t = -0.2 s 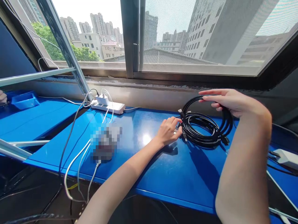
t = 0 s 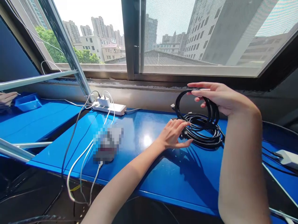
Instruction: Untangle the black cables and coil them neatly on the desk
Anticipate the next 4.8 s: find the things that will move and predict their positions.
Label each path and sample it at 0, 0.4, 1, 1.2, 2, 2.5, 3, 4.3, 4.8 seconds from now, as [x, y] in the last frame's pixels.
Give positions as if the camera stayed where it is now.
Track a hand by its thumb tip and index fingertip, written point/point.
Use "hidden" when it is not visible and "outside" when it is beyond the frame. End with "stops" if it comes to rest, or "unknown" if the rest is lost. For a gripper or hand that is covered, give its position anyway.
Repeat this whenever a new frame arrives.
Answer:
black HDMI cable: [197, 110] [178, 100] [186, 94] [194, 90] [189, 51] [148, 59] [200, 51] [191, 99] [168, 112]
left hand: [190, 140]/[189, 127] [183, 125]/[180, 115] [182, 110]/[181, 114] [189, 80]/[180, 98] [163, 34]/[167, 47] [92, 12]/[116, 38] [136, 30]/[131, 47] [141, 64]/[148, 69] [182, 72]/[187, 83]
right hand: [192, 94]/[185, 87] [172, 85]/[172, 72] [179, 68]/[177, 56] [192, 58]/[185, 55] [262, 7]/[219, 55] outside/[237, 53] outside/[278, 26] unknown

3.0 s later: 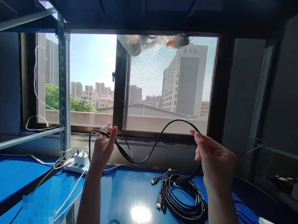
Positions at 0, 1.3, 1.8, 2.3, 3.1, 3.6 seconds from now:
black HDMI cable: [147, 149] [161, 167] [147, 185] [160, 163] [131, 162] [167, 163]
left hand: [117, 128]/[116, 127] [124, 134]/[128, 138] [150, 145]/[155, 152] [124, 128]/[138, 146] [147, 133]/[146, 151] unknown

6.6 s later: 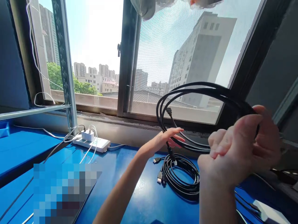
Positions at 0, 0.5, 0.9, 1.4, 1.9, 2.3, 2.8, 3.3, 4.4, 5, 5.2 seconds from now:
black HDMI cable: [205, 117] [164, 114] [154, 132] [167, 134] [181, 130] [177, 131] [171, 133] [164, 135] [161, 140] [173, 143] [174, 142]
left hand: [181, 129]/[186, 134] [150, 109]/[150, 116] [145, 114]/[147, 118] [151, 104]/[156, 130] [162, 105]/[170, 110] [175, 115]/[166, 125] [171, 115]/[163, 126] [166, 117]/[156, 128] [163, 117]/[157, 130] [168, 117]/[168, 129] [169, 118]/[169, 129]
right hand: [244, 108]/[243, 110] [187, 108]/[185, 108] [163, 118]/[163, 110] [179, 114]/[174, 112] [192, 111]/[195, 105] [190, 111]/[193, 100] [184, 114]/[184, 105] [174, 116]/[171, 117] [161, 124]/[166, 120] [171, 119]/[175, 119] [173, 118]/[179, 118]

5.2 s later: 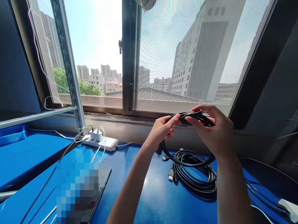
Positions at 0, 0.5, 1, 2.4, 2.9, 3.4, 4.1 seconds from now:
black HDMI cable: [188, 138] [177, 141] [149, 160] [151, 163] stops
left hand: [180, 113]/[180, 125] [160, 128]/[160, 135] [135, 154]/[134, 148] [136, 170]/[140, 172] [148, 179]/[151, 178] [150, 158]/[154, 156] [146, 152]/[146, 157]
right hand: [185, 113]/[190, 112] [176, 120]/[183, 116] [156, 150]/[152, 147] [162, 159]/[164, 158] [156, 167]/[153, 166] [168, 163]/[167, 156] [179, 178]/[181, 167]

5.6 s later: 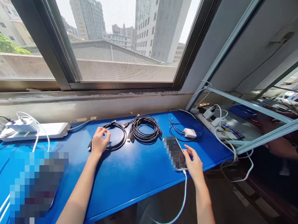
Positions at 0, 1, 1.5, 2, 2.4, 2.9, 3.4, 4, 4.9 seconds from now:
black HDMI cable: [145, 129] [145, 129] [145, 129] [145, 129] [145, 129] [145, 129] [145, 129] [146, 128] [146, 117]
left hand: [109, 131]/[108, 136] [111, 134]/[111, 139] [113, 136]/[112, 141] [113, 136]/[112, 141] [113, 136]/[112, 141] [112, 136]/[111, 142] [113, 135]/[110, 142] [113, 136]/[111, 143] [111, 137]/[112, 140]
right hand: [185, 149]/[183, 146] [130, 128]/[135, 121] [134, 125]/[135, 120] [183, 151]/[184, 144] [182, 151]/[182, 145] [172, 147]/[170, 143] [128, 129]/[130, 120] [134, 124]/[134, 128] [135, 120]/[136, 115]

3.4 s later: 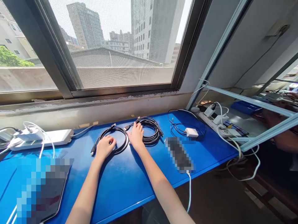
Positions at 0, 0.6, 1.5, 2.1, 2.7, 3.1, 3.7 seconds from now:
black HDMI cable: [148, 131] [147, 130] [143, 119] [94, 149] [112, 147] [103, 115] [93, 118]
left hand: [115, 139]/[113, 146] [115, 139]/[113, 146] [114, 140]/[114, 144] [85, 127]/[100, 132] [104, 139]/[110, 137] [97, 103]/[102, 102] [87, 100]/[85, 99]
right hand: [129, 131]/[131, 122] [135, 127]/[135, 130] [135, 123]/[136, 117] [91, 160]/[90, 155] [100, 156]/[102, 155] [109, 146]/[108, 130] [120, 129]/[115, 129]

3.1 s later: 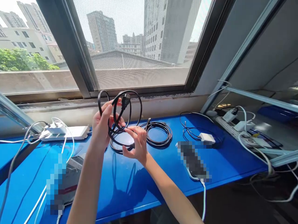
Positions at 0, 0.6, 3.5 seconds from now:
black HDMI cable: [121, 115] [111, 117] [131, 103]
left hand: [116, 104]/[119, 103] [106, 101]/[104, 100] unknown
right hand: [123, 145]/[123, 129] [133, 129]/[128, 128] [129, 94]/[133, 91]

